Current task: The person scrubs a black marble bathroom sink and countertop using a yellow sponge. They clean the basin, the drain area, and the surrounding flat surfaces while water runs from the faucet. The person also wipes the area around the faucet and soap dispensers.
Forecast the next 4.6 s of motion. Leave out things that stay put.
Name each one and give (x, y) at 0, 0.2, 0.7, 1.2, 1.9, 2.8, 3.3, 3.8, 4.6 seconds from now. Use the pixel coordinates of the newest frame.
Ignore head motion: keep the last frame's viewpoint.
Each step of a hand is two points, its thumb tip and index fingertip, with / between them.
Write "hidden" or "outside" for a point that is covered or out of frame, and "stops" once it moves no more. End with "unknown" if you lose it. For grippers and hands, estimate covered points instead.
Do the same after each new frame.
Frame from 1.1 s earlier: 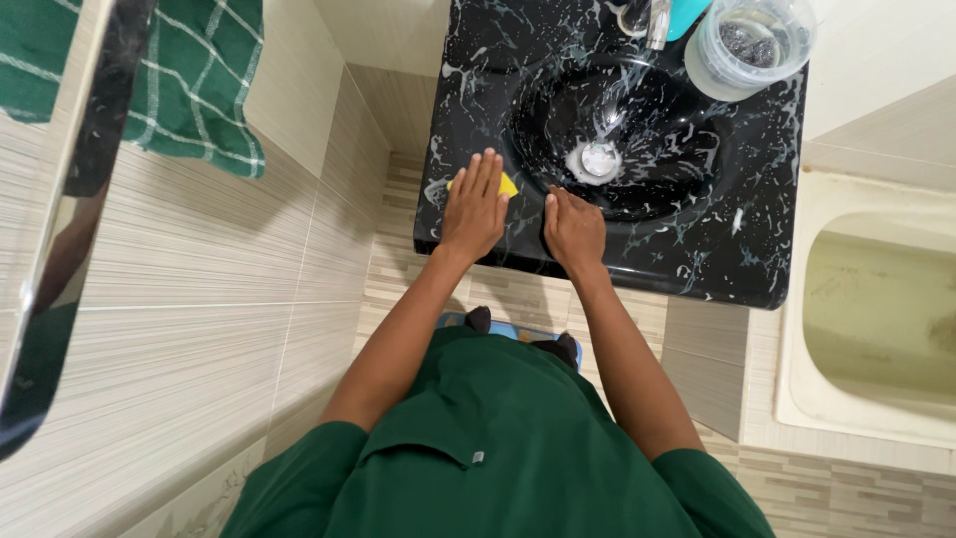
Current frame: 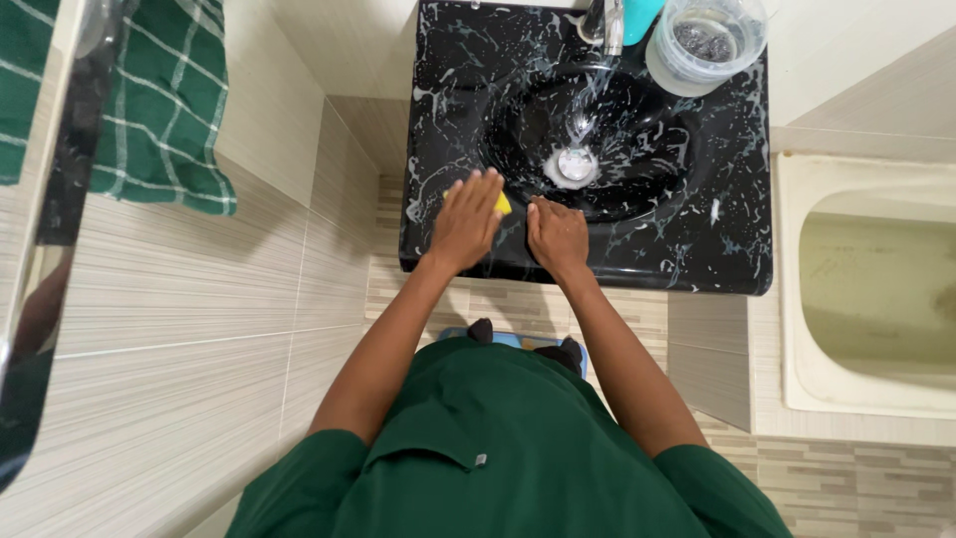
yellow sponge: (481, 200) (467, 203) (476, 207) (486, 213) (498, 236) (516, 241) (546, 225) (529, 226) (571, 219)
left hand: (497, 210)/(496, 174) (481, 215)/(477, 180) (492, 217)/(489, 182) (506, 226)/(503, 190) (512, 244)/(516, 207) (530, 254)/(535, 220) (569, 238)/(566, 204) (546, 234)/(540, 211) (587, 226)/(579, 194)
right hand: (531, 204)/(533, 198) (532, 205)/(533, 200) (535, 205)/(535, 204) (541, 207)/(542, 214) (552, 204)/(550, 206) (563, 214)/(563, 214) (576, 212)/(575, 211) (596, 218)/(594, 211) (604, 207)/(601, 198)

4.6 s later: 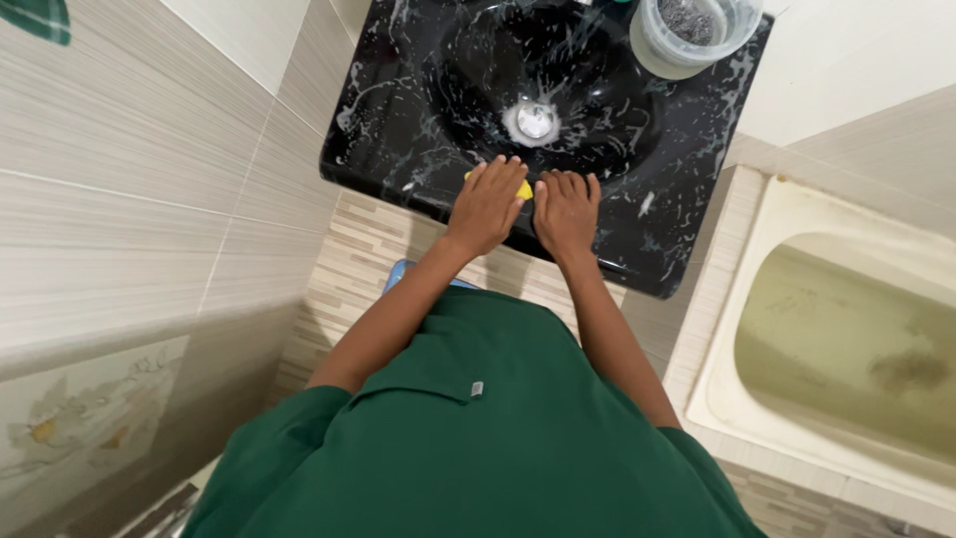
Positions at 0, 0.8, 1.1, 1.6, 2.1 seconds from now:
yellow sponge: (503, 185) (464, 175) (500, 208) (449, 160) (422, 154)
left hand: (517, 198)/(519, 162) (483, 189)/(468, 153) (512, 215)/(502, 177) (468, 169)/(452, 135) (444, 164)/(426, 128)
right hand: (540, 184)/(543, 174) (546, 184)/(549, 170) (545, 186)/(547, 173) (529, 174)/(530, 165) (511, 173)/(515, 162)

